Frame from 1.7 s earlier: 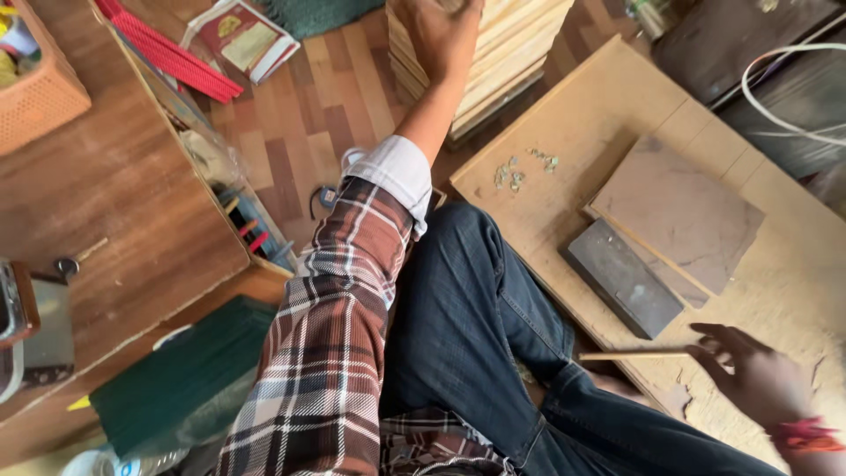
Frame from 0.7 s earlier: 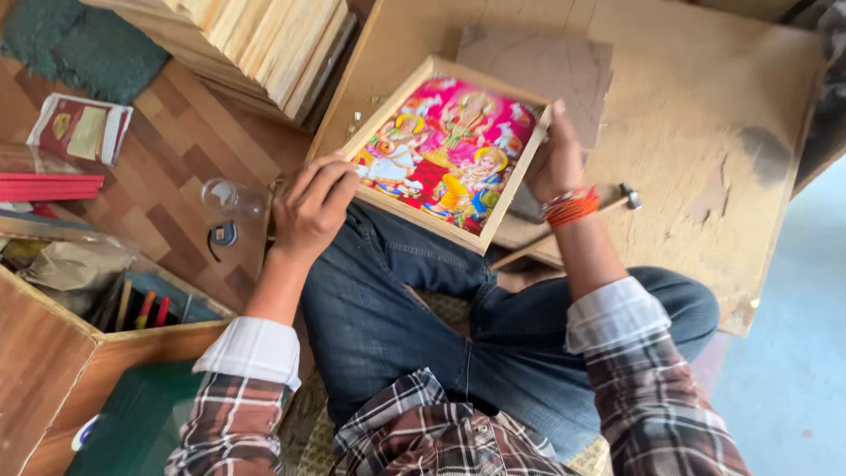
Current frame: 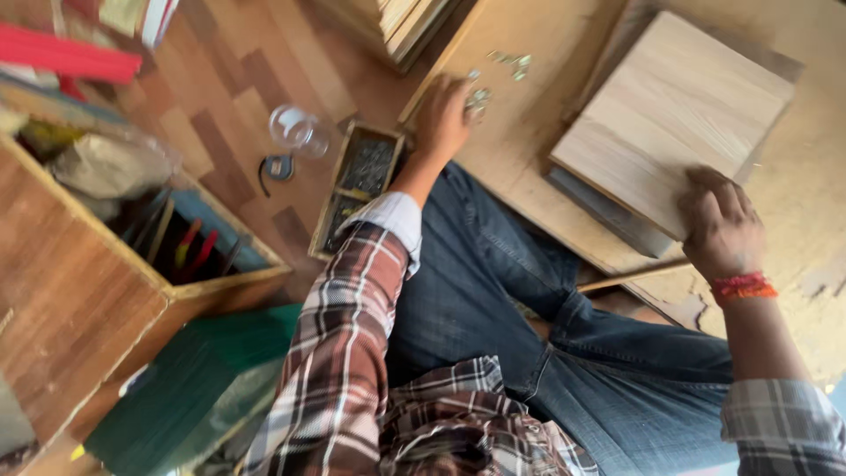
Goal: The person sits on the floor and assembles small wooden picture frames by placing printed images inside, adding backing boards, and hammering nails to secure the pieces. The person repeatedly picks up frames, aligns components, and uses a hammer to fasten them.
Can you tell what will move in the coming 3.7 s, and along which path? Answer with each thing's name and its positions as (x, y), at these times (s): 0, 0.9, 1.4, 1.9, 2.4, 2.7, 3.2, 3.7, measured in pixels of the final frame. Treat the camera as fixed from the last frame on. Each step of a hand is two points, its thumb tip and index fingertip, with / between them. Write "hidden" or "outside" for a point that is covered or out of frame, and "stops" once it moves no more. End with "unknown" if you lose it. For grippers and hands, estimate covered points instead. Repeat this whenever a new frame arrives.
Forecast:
wooden picture frame with pink deity print: (674, 126) (677, 133) (677, 133) (671, 137) (716, 151) (764, 118) (766, 93) (782, 82)
left hand: (476, 105)/(477, 69) (422, 139)/(404, 114) (523, 194)/(520, 179) (590, 162)/(569, 152) (710, 164)/(692, 149) (809, 91)/(777, 104) outside/(817, 38) (712, 77)/(699, 71)
right hand: (707, 213)/(689, 196) (502, 131)/(490, 105) (503, 116)/(500, 98) (702, 228)/(705, 224) (840, 215)/outside outside outside outside

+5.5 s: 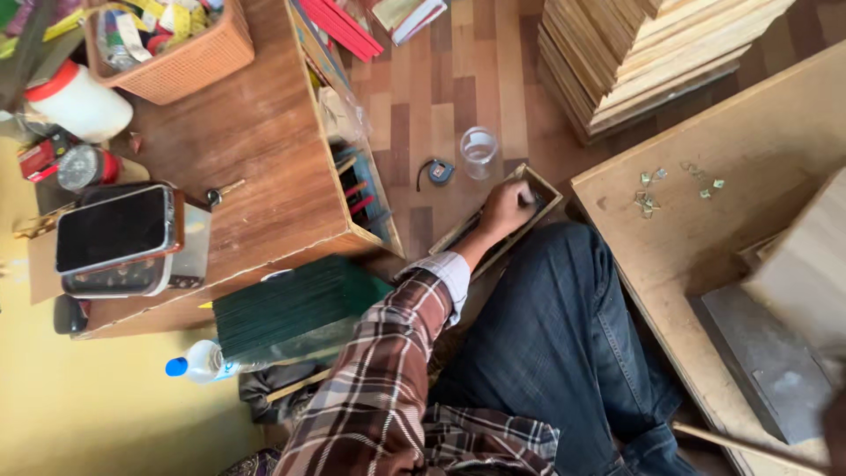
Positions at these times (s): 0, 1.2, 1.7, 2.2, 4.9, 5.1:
wooden picture frame with pink deity print: (806, 271) (814, 368) (804, 367) (788, 365) outside outside
small hammer with wooden handle: (753, 450) outside (750, 445) (782, 467) (650, 449) (650, 449)
left hand: (536, 199)/(531, 195) (764, 365)/(767, 357) (764, 370)/(768, 359) (739, 347)/(791, 335) unknown
right hand: (806, 364)/(819, 357) outside outside outside (671, 247)/(679, 240) (737, 353)/(742, 338)

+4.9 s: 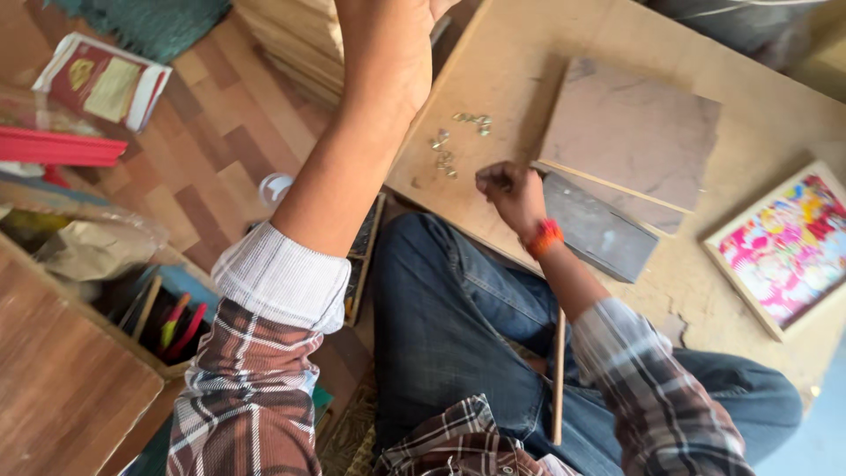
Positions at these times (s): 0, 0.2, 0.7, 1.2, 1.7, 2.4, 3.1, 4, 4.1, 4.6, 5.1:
wooden picture frame with pink deity print: hidden (638, 24) (548, 206) (527, 205) (511, 195) (537, 186) (528, 193) (625, 146) (612, 180) (594, 207) (588, 215)
small hammer with wooden handle: (559, 357) (559, 357) (559, 357) (559, 357) (559, 357) (559, 357) (559, 357) (559, 357) (559, 357) (559, 357) (632, 300)
small metal hanger hook: hidden hidden (613, 189) hidden hidden hidden (572, 160) hidden hidden hidden hidden
right hand: (479, 181)/(481, 172) (559, 244)/(555, 230) (635, 191)/(612, 180) (577, 176)/(580, 151) (568, 183)/(544, 148) (588, 166)/(586, 144) (586, 184)/(578, 158) (719, 203)/(735, 168) (643, 230)/(650, 200) (588, 290)/(608, 262) (630, 365)/(650, 329)

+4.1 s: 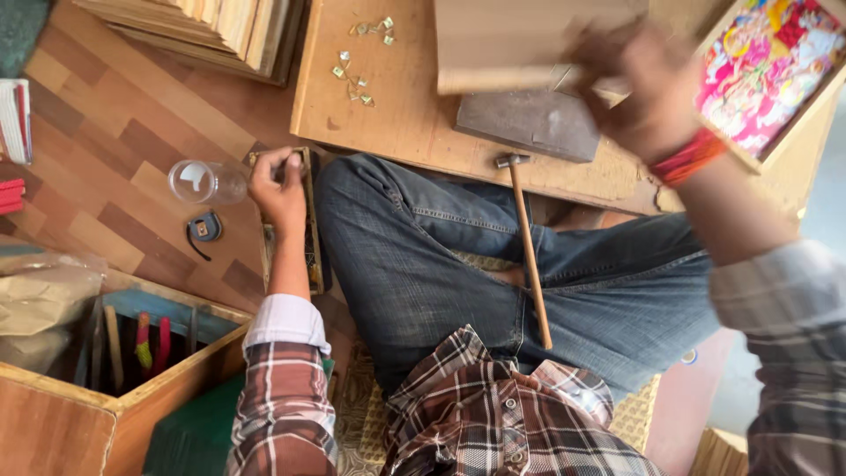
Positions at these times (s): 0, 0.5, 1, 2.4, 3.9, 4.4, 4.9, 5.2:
wooden picture frame with pink deity print: (531, 42) (529, 84) (528, 95) (526, 85) (757, 140) stops
wooden picture frame with pink deity print: hidden hidden hidden hidden hidden hidden (336, 4) (410, 115)
small hammer with wooden handle: (530, 251) (530, 251) (590, 176) (580, 175) (533, 250) stops
small metal hanger hook: hidden hidden hidden hidden hidden hidden outside (443, 56)
left hand: (294, 149)/(287, 145) (526, 113)/(519, 108) (529, 115)/(522, 109) (501, 115)/(523, 83) unknown
right hand: (577, 92)/(571, 52) (544, 180)/(556, 142) (599, 244)/(613, 201) (585, 243)/(579, 205) (502, 116)/(504, 101) (371, 106)/(376, 103) outside (466, 44)/(447, 31)

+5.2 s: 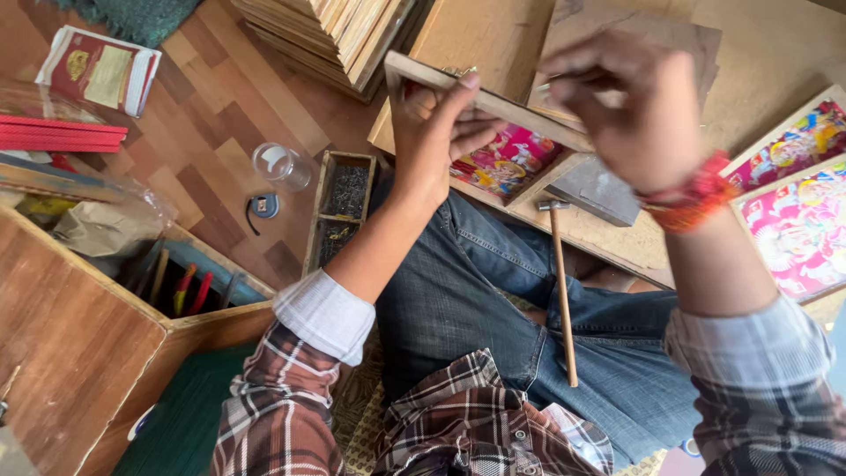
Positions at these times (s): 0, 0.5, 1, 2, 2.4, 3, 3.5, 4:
wooden picture frame with pink deity print: (496, 135) (480, 133) (467, 125) (564, 138) (594, 142) (600, 161) (593, 161) (590, 162)
small hammer with wooden handle: (563, 291) (563, 291) (563, 291) (563, 291) (563, 291) (594, 291) (637, 232) (655, 231)
small metal hanger hook: (545, 89) (502, 65) hidden hidden (594, 189) hidden hidden hidden
left hand: (472, 76)/(481, 93) (473, 75)/(482, 94) (457, 83)/(469, 92) (359, 193)/(360, 187) (358, 178)/(357, 174) (597, 177)/(593, 172) (593, 178)/(588, 175) (571, 178)/(591, 155)
right hand: (565, 83)/(554, 70) (506, 69)/(509, 32) (503, 96)/(473, 28) unknown

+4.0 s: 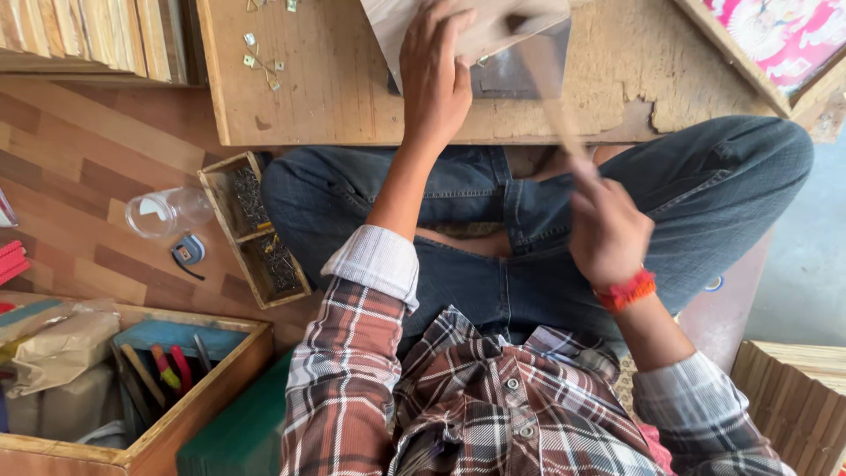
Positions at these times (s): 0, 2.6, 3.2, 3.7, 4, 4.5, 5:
wooden picture frame with pink deity print: (473, 24) (740, 32) stops
wooden picture frame with pink deity print: hidden hidden hidden (365, 140) (319, 94) (265, 146) (234, 133)
small hammer with wooden handle: (558, 112) (433, 273) stops
left hand: (462, 57)/(467, 17) outside outside (167, 185)/(186, 154) (208, 178)/(227, 151) (178, 112)/(252, 113) (162, 93)/(246, 85)
right hand: (585, 194)/(583, 161) (267, 61)/(268, 54) (308, 24)/(312, 19) outside (510, 21)/(521, 13) (252, 53)/(274, 49) (198, 68)/(219, 53)

